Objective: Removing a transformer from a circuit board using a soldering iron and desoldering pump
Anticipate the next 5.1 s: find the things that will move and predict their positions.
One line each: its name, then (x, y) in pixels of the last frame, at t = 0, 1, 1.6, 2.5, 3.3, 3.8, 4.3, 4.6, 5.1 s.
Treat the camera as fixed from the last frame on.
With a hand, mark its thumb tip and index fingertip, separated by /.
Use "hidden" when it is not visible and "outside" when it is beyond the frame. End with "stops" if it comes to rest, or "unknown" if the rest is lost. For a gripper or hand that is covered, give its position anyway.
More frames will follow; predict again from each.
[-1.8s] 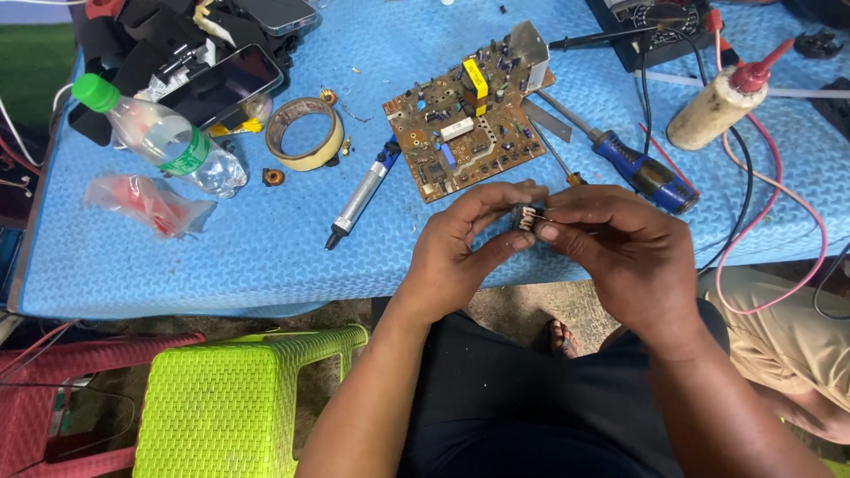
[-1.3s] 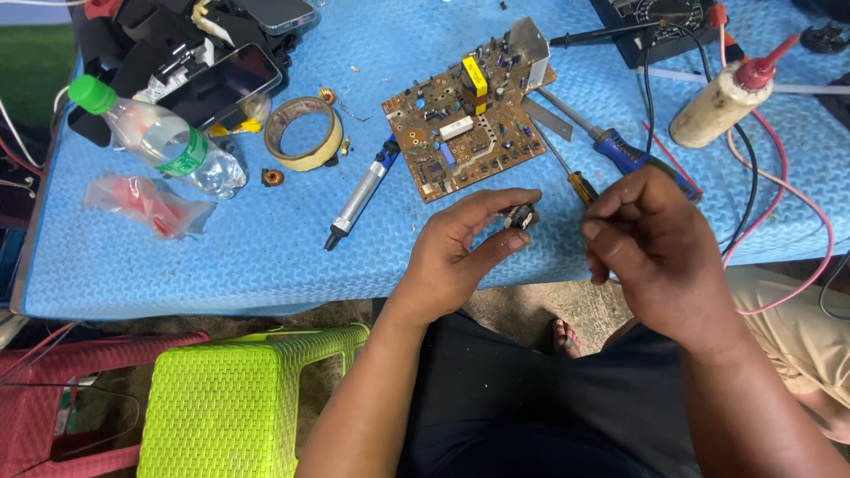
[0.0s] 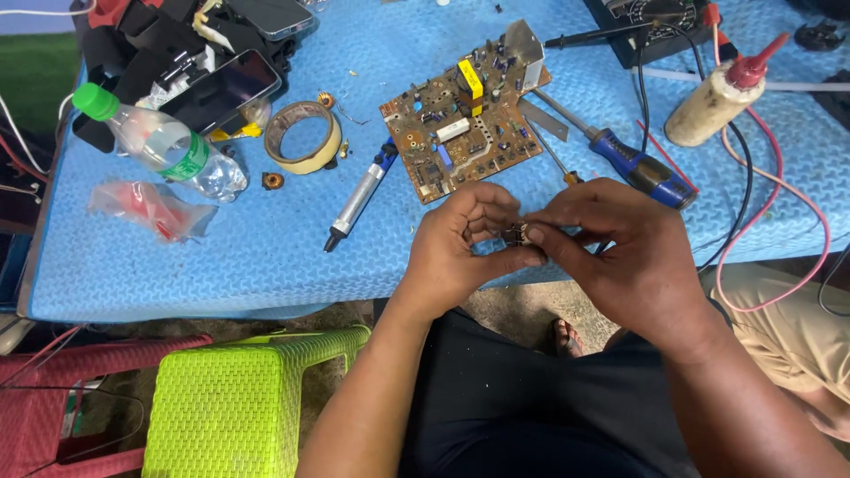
small copper-wound transformer: (518, 235) (514, 213) (518, 222) (526, 232) (510, 226) (507, 220) (453, 183) (408, 152) (407, 170)
left hand: (536, 261)/(518, 210) (521, 242)/(512, 186) (528, 253)/(516, 205) (534, 256)/(520, 225) (523, 247)/(516, 210) (521, 245)/(517, 205) (467, 197)/(451, 170) (429, 159)/(407, 135) (425, 181)/(407, 157)
right hand: (533, 233)/(530, 220) (579, 208)/(576, 216) (556, 219)/(555, 216) (530, 240)/(528, 210) (566, 220)/(573, 224) (534, 227)/(530, 225) (513, 186)/(497, 139) (490, 132)/(496, 63) (474, 101)/(486, 79)

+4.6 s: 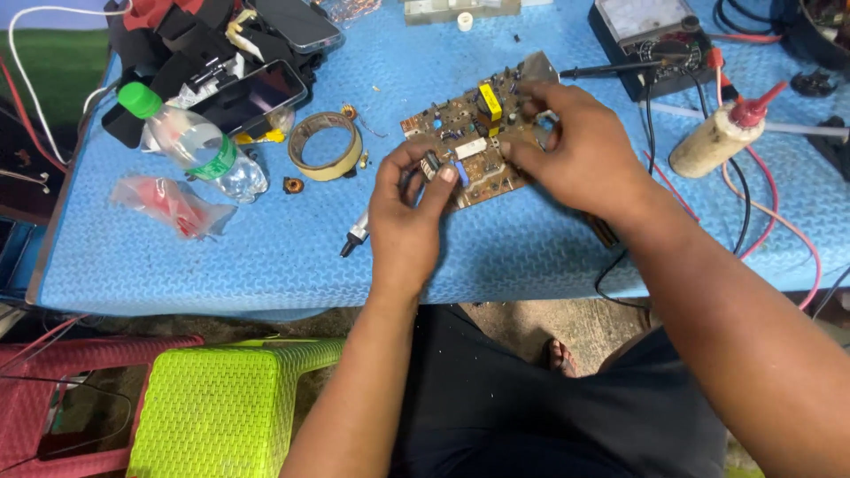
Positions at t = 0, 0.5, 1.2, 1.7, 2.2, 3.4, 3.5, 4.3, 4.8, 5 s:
small copper-wound transformer: (432, 166) (433, 182) (515, 231) (516, 240) (511, 245) (502, 231) (503, 231) (511, 233) (499, 237) (501, 244)
brown circuit board: (482, 139) (489, 141) (523, 186) stops
left hand: (452, 174)/(431, 149) (450, 194)/(433, 170) (527, 249)/(519, 211) (530, 259)/(515, 226) (530, 267)/(507, 218) (503, 255)/(502, 214) (504, 254)/(502, 213) (509, 258)/(498, 218) (502, 261)/(493, 206) (505, 264)/(495, 208)
right hand: (510, 152)/(519, 88) (496, 122)/(508, 102) (551, 246)/(547, 196) (542, 247)/(530, 217) (523, 241)/(521, 231) (544, 247)/(544, 226) (544, 248)/(544, 226) (532, 248)/(546, 212) (506, 251)/(506, 214) (513, 240)/(508, 224)

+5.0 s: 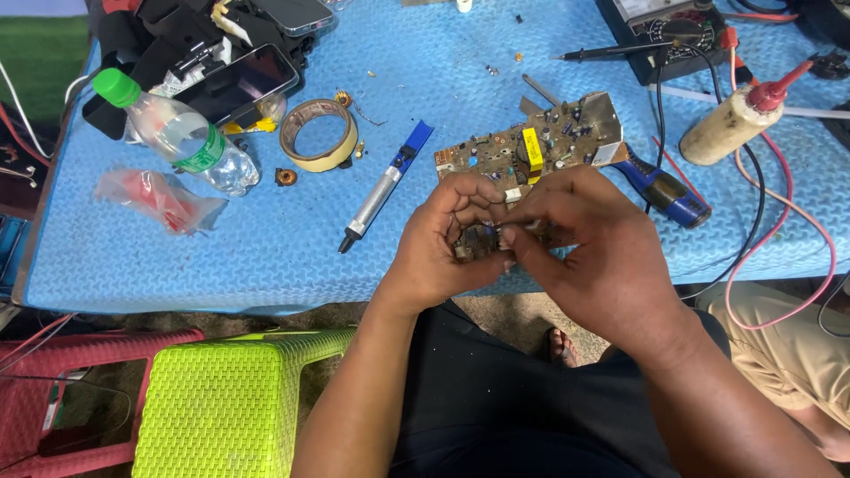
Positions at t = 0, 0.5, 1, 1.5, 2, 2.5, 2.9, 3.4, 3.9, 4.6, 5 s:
small copper-wound transformer: (502, 238) (478, 226) (489, 216) (501, 221) (511, 241) (501, 235) (501, 227) (498, 225) (509, 226) (509, 236) (514, 241)
left hand: (507, 258)/(496, 200) (488, 245)/(474, 210) (494, 239)/(493, 198) (502, 250)/(484, 201) (513, 266)/(496, 199) (497, 260)/(491, 203) (500, 249)/(511, 208) (501, 249)/(510, 202) (505, 253)/(508, 207) (506, 259)/(513, 191) (515, 266)/(514, 201)
right hand: (515, 233)/(510, 217) (532, 237)/(538, 245) (548, 243)/(547, 216) (529, 238)/(518, 213) (526, 259)/(500, 212) (569, 230)/(562, 231) (572, 221)/(579, 225) (548, 245)/(544, 224) (535, 235)/(528, 219) (531, 247)/(525, 203) (533, 233)/(524, 225)

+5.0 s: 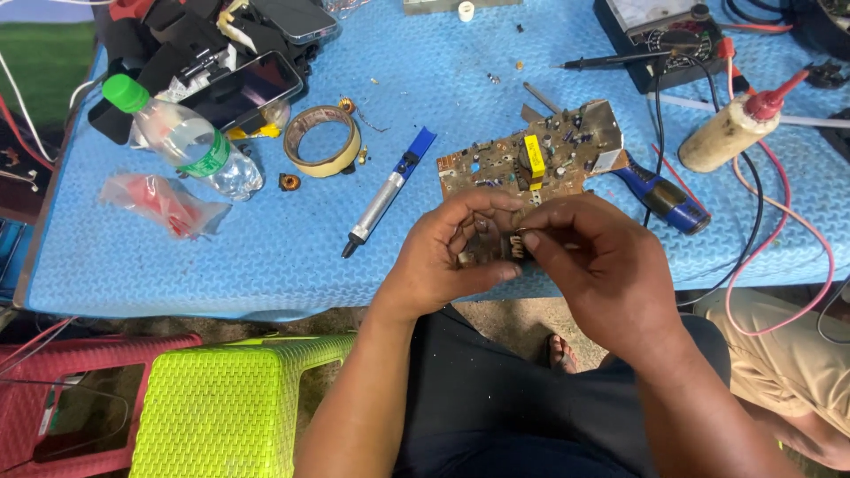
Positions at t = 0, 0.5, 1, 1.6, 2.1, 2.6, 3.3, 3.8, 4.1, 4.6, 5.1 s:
small copper-wound transformer: (517, 246) (509, 238) (494, 224) (487, 218) (488, 220) (489, 228) (515, 244) (501, 245) (498, 243) (492, 233) (495, 227)
left hand: (517, 270)/(517, 205) (509, 258)/(517, 218) (489, 234)/(507, 204) (477, 227)/(502, 193) (482, 233)/(494, 198) (494, 247)/(500, 210) (521, 270)/(502, 212) (518, 263)/(499, 219) (511, 261)/(501, 231) (502, 249)/(510, 214) (504, 249)/(512, 193)
right hand: (535, 238)/(526, 229) (546, 247)/(539, 252) (581, 245)/(582, 247) (582, 264)/(581, 242) (613, 259)/(612, 233) (556, 237)/(556, 226) (523, 250)/(510, 210) (562, 249)/(559, 254) (575, 242)/(572, 248) (579, 252)/(577, 243) (569, 248)/(567, 249)

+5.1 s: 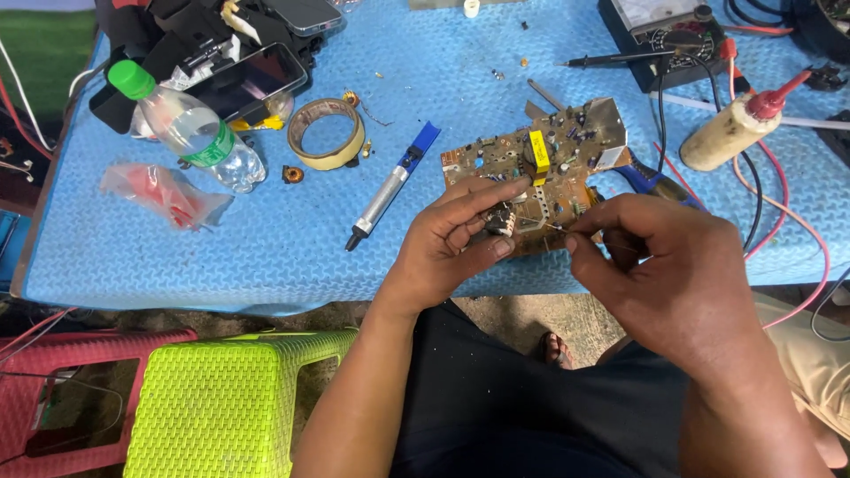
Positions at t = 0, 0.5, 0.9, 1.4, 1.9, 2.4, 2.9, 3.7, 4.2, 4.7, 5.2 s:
small copper-wound transformer: (501, 220) (506, 222) (499, 221) (473, 213) (440, 188) (472, 214) (480, 216) (514, 216) (494, 231) (488, 221) (495, 226)
left hand: (509, 243)/(518, 187) (515, 249)/(515, 175) (504, 250)/(496, 201) (480, 234)/(465, 193) (442, 210)/(436, 168) (479, 235)/(475, 196) (489, 239)/(484, 202) (511, 241)/(519, 187) (502, 250)/(508, 213) (494, 242)/(501, 209) (505, 248)/(510, 207)
right hand: (574, 242)/(572, 242) (542, 236)/(528, 222) (593, 206)/(582, 161) (505, 243)/(512, 241) (628, 272)/(644, 305) (517, 243)/(518, 219) (530, 228)/(527, 215) (530, 237)/(530, 201) (612, 282)/(606, 283) (828, 257)/(793, 281) (551, 262)/(554, 219)

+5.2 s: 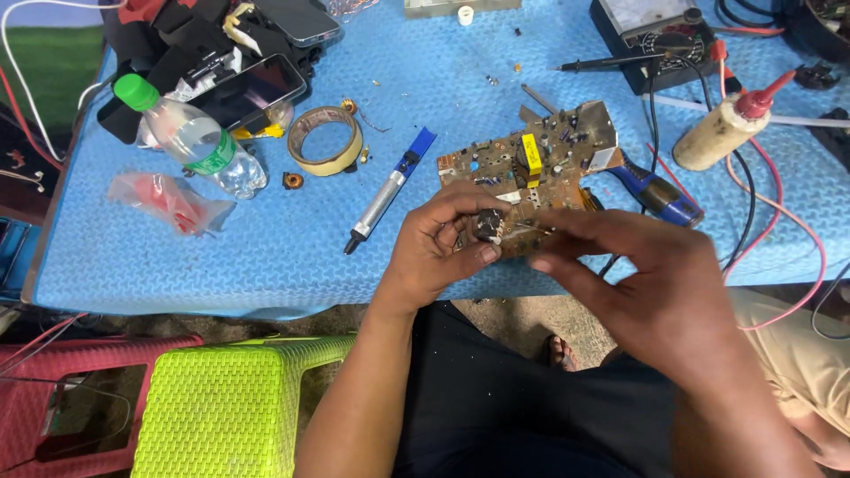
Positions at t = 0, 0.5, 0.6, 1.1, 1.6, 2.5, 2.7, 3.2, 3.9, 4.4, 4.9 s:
small copper-wound transformer: (489, 226) (498, 221) (507, 225) (483, 200) (477, 201) (486, 209) (480, 208) (483, 210) (495, 211) (498, 220) (502, 237)
left hand: (498, 247)/(503, 206) (506, 248)/(508, 198) (510, 252)/(513, 203) (480, 220)/(479, 180) (477, 222)/(474, 179) (485, 233)/(476, 192) (482, 231)/(473, 189) (484, 234)/(477, 190) (496, 233)/(487, 188) (509, 246)/(499, 204) (508, 259)/(499, 218)
right hand: (543, 260)/(545, 217) (537, 232)/(519, 205) (536, 231)/(523, 199) (556, 271)/(568, 262) (503, 219)/(502, 203) (517, 223)/(521, 211) (507, 226)/(512, 217) (505, 225)/(506, 213) (523, 220)/(539, 190) (515, 219)/(512, 196) (518, 259)/(535, 254)

